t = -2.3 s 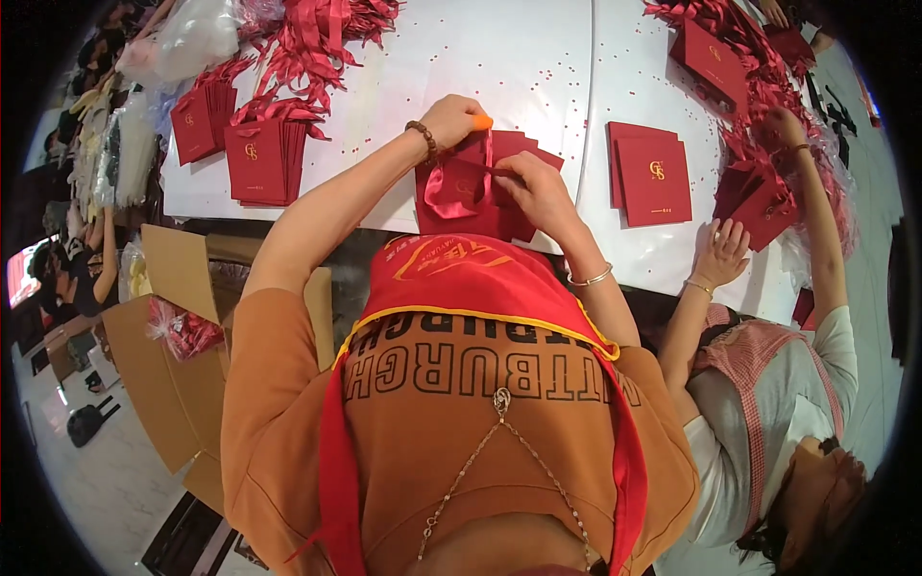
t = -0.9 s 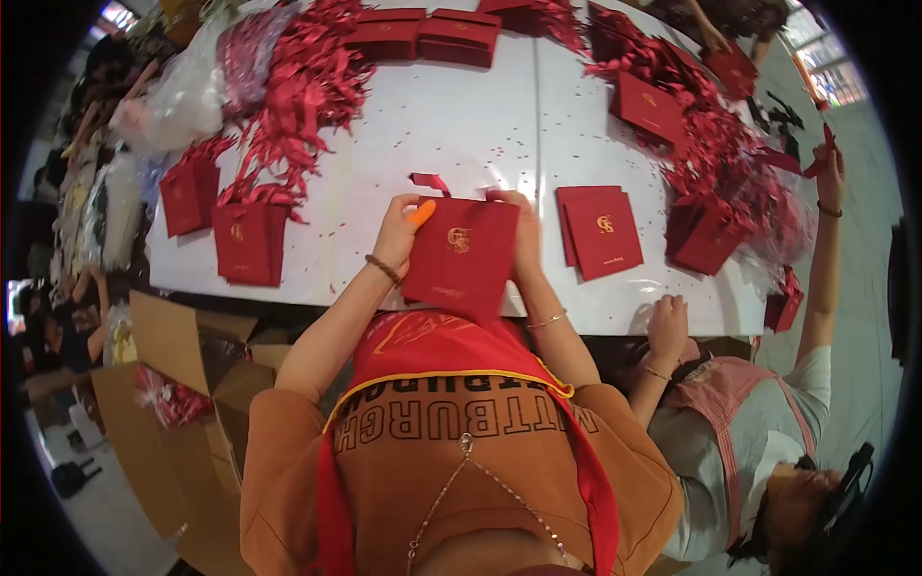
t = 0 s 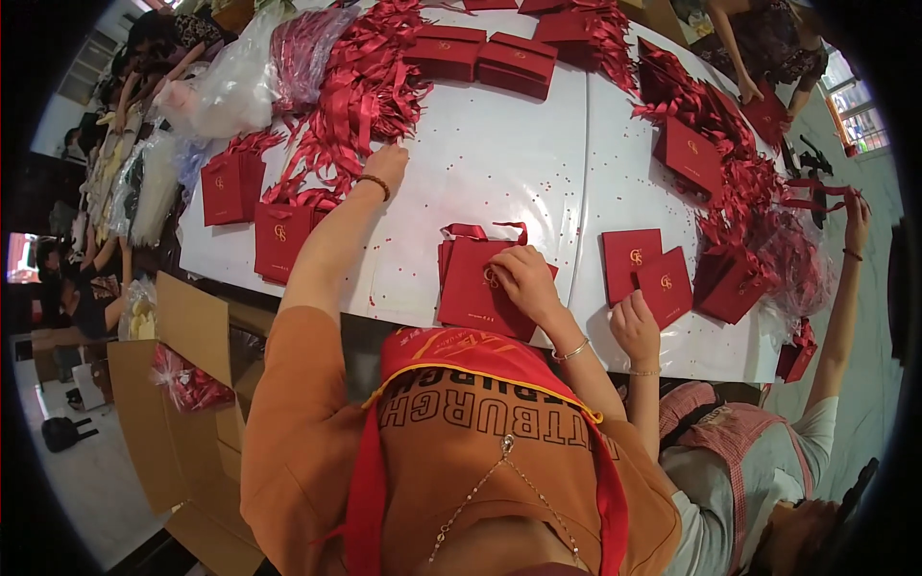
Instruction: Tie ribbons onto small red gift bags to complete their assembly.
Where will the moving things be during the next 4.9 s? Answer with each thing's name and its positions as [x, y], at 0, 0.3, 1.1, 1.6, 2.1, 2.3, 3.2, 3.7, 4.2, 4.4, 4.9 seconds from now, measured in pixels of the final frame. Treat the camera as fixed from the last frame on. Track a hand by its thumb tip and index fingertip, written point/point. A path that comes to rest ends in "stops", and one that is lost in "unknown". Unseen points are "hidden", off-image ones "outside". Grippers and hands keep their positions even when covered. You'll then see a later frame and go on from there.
red satin ribbon: [392, 138] [396, 164] [426, 234] [422, 239] [421, 241] [421, 238] [422, 232] [449, 266] [446, 275] [446, 284] [449, 277]
left hand: [396, 165]/[399, 161] [445, 215]/[450, 210] [470, 252]/[476, 242] [471, 251]/[470, 248] [477, 252]/[473, 252] [474, 253]/[470, 252] [478, 254]/[476, 243] [467, 252]/[464, 256] [458, 260]/[444, 256] [456, 264]/[444, 261] [474, 255]/[459, 251]
right hand: [497, 269]/[496, 261] [499, 259]/[500, 246] [497, 262]/[501, 246] [495, 262]/[493, 243] [495, 267]/[490, 245] [494, 265]/[490, 242] [493, 266]/[488, 244] [477, 274]/[481, 259] [475, 277]/[479, 263] [471, 277]/[474, 264] [482, 273]/[478, 264]

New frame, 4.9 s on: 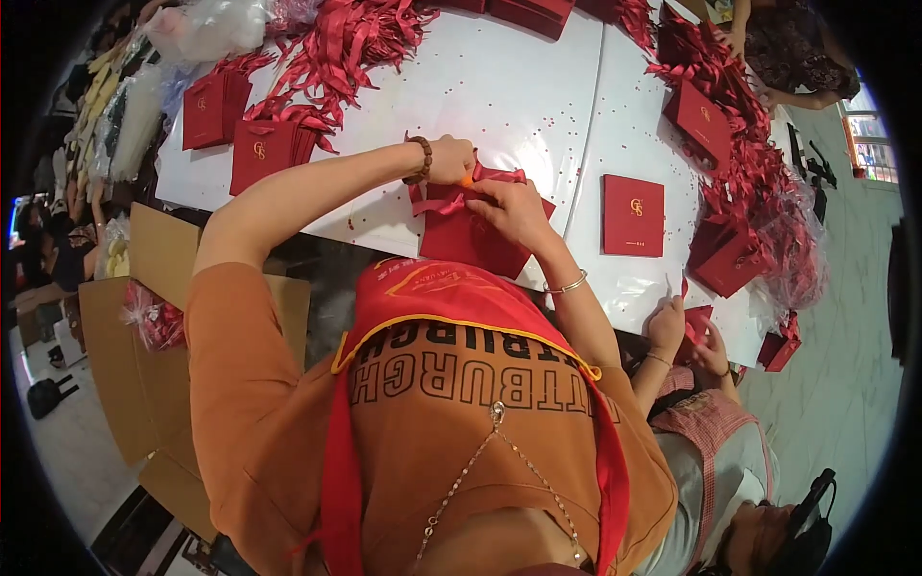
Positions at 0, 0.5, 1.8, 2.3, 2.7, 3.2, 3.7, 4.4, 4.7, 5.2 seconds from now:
red satin ribbon: [436, 206] [440, 204] [412, 186] [466, 167] [474, 173] [435, 195] [432, 195] [433, 202] [439, 199] [429, 216]
left hand: [465, 185]/[450, 180] [466, 162]/[457, 161] [402, 127]/[394, 125] [469, 182]/[465, 176] [470, 189]/[467, 184] [500, 201]/[500, 197] [498, 199]/[499, 186] [497, 202]/[498, 193] [503, 205]/[501, 197] [472, 193]/[466, 199]
right hand: [472, 203]/[469, 194] [461, 215]/[459, 206] [463, 187]/[474, 177] [489, 204]/[494, 183] [511, 211]/[518, 192] [508, 209]/[514, 198] [509, 209]/[514, 198] [510, 212]/[512, 203] [514, 215]/[514, 204] [486, 213]/[480, 200]

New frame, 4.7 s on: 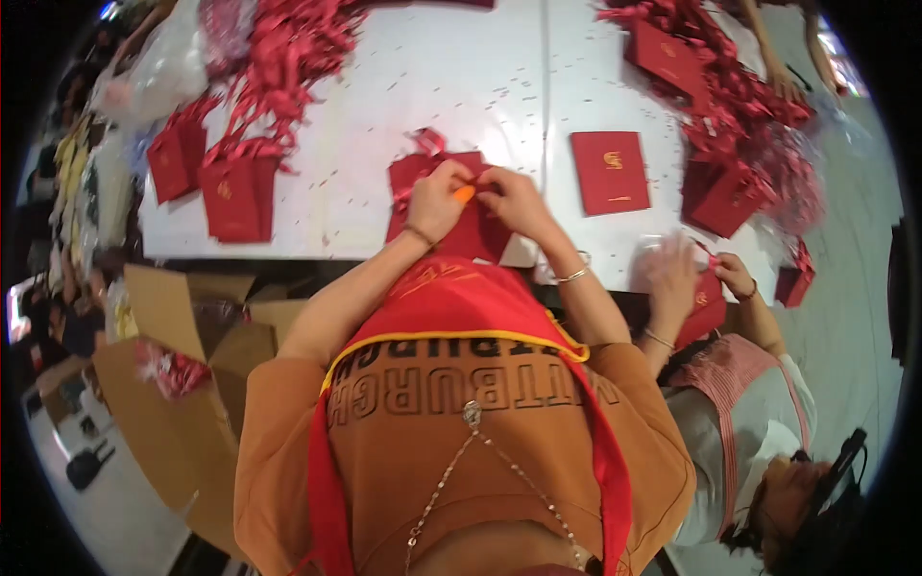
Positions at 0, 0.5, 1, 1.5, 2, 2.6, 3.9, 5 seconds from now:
small red gift bag: [460, 219] [434, 222] [433, 225] [427, 226] [423, 222] [423, 226] [254, 199] [258, 186]
red satin ribbon: [428, 140] [428, 140] [428, 140] [428, 140] [388, 169] hidden hidden hidden
red satin ribbon: [402, 197] [394, 218] [401, 219] [411, 213] [419, 230] [412, 226] hidden hidden
left hand: [467, 189]/[464, 180] [433, 184]/[430, 191] [443, 185]/[443, 187] [443, 165]/[440, 171] [392, 143]/[392, 154] [448, 165]/[422, 174] [231, 177]/[228, 161] [264, 162]/[232, 145]
right hand: [482, 196]/[480, 184] [450, 201]/[441, 189] [455, 200]/[456, 184] [454, 200]/[456, 187] [457, 204]/[460, 190] [453, 203]/[453, 189] [439, 177]/[438, 164] [489, 182]/[493, 171]

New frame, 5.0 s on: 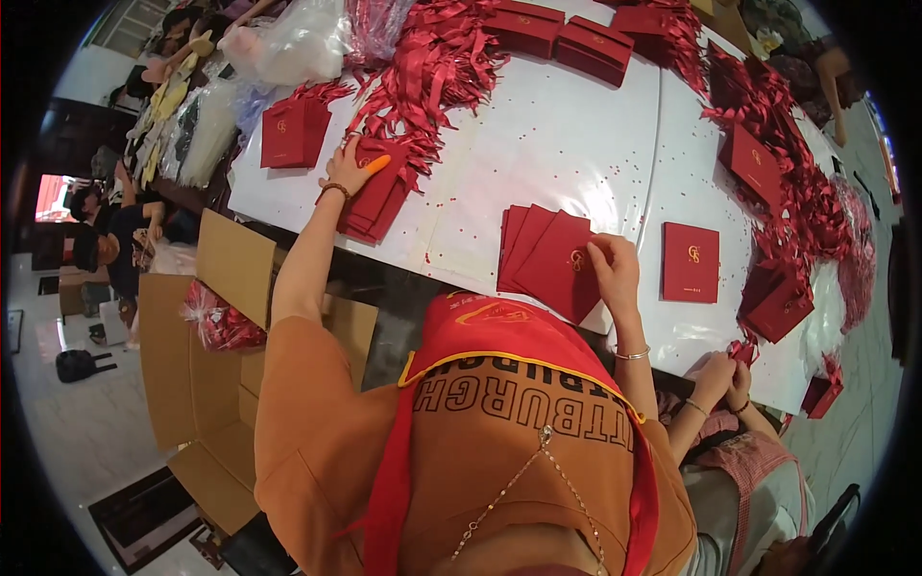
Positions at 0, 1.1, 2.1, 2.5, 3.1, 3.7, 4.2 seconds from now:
small red gift bag: [565, 266] [546, 257] [550, 255] [549, 260] [548, 260] [551, 263] [552, 270]
bunch of red ribbons: [425, 84] [433, 82] [480, 128] [482, 133] [490, 140] stops
red satin ribbon: hidden hidden hidden hidden [501, 74] [513, 230] [534, 226]
left hand: [384, 164]/[354, 137] [453, 102]/[432, 74] [486, 185]/[493, 178] [493, 141]/[494, 137] [506, 59]/[505, 59] [528, 214]/[533, 211] [538, 232]/[537, 227]
right hand: [591, 248]/[596, 239] [558, 252]/[570, 225] [553, 243]/[565, 234] [549, 244]/[563, 233] [543, 248]/[552, 234] [551, 240]/[555, 233] [550, 245]/[555, 227]

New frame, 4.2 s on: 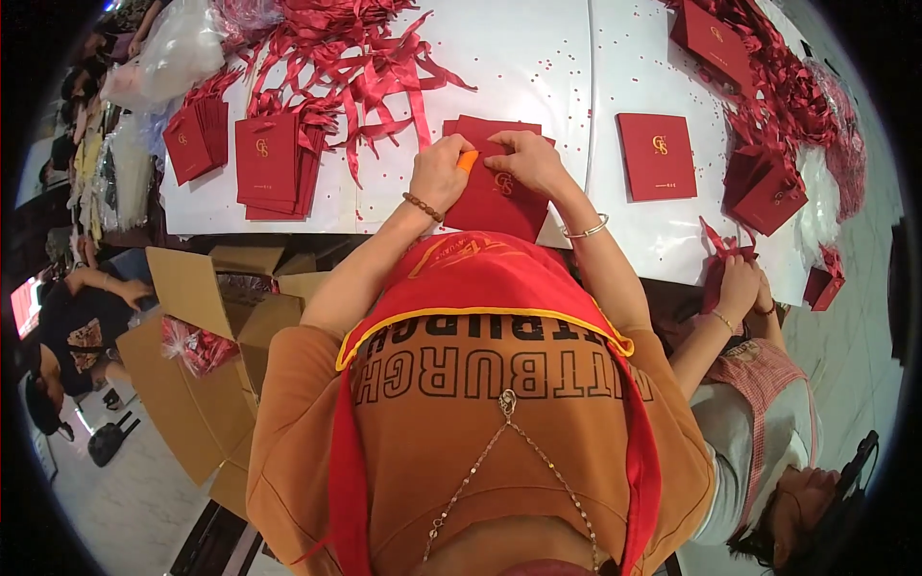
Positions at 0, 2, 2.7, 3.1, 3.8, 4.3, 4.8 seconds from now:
red satin ribbon: [464, 148] hidden [454, 178] [458, 171] [422, 138] [478, 139] [428, 160]
left hand: [470, 153]/[468, 148] [471, 165]/[468, 160] [467, 153]/[459, 148] [479, 146]/[468, 151] [390, 69]/[380, 72] [486, 144]/[488, 140] [495, 160]/[500, 151]
right hand: [488, 164]/[491, 142] [480, 166]/[478, 152] [484, 175]/[490, 163] [478, 181]/[481, 169] [483, 163]/[492, 149] [512, 172]/[514, 151] [522, 174]/[529, 155]

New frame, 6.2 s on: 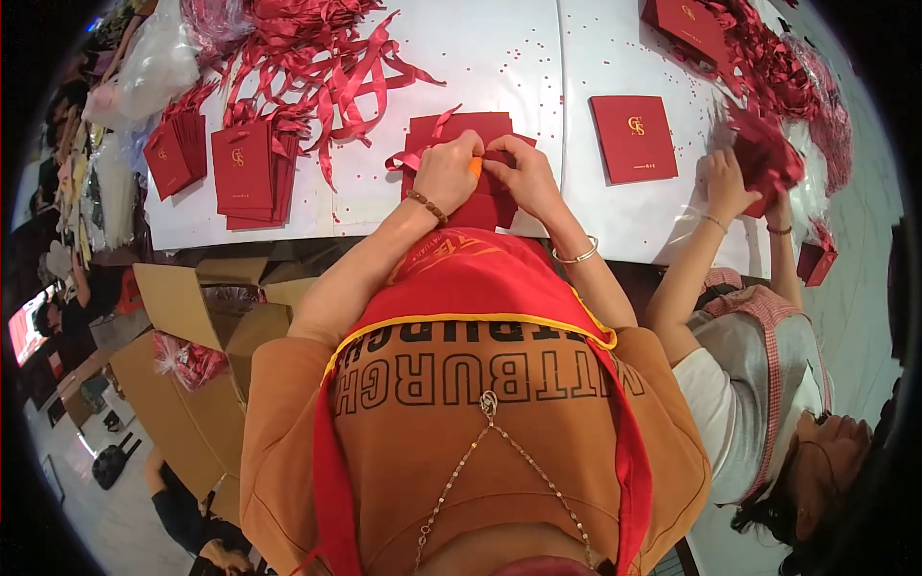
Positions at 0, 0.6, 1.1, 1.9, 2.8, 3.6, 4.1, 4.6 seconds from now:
small red gift bag: [468, 192] [452, 191] [451, 191] [444, 186] [474, 176] [476, 180] stops
red satin ribbon: [402, 161] [434, 181] [447, 178] [456, 94] [460, 101] stops
red satin ribbon: hidden hidden hidden hidden [328, 145] [317, 178] [317, 179] [341, 181]
left hand: [475, 156]/[475, 143] [467, 151]/[454, 157] [462, 112]/[453, 119] [435, 53]/[443, 56] [382, 111]/[382, 105] [404, 108]/[397, 107] [401, 104]/[388, 100] [451, 141]/[448, 134]
right hand: [489, 167]/[490, 150] [477, 170]/[475, 155] [481, 171]/[480, 156] [483, 179]/[485, 158] [517, 138]/[524, 135] [479, 140]/[480, 124] [470, 146]/[480, 131] [468, 149]/[474, 133]

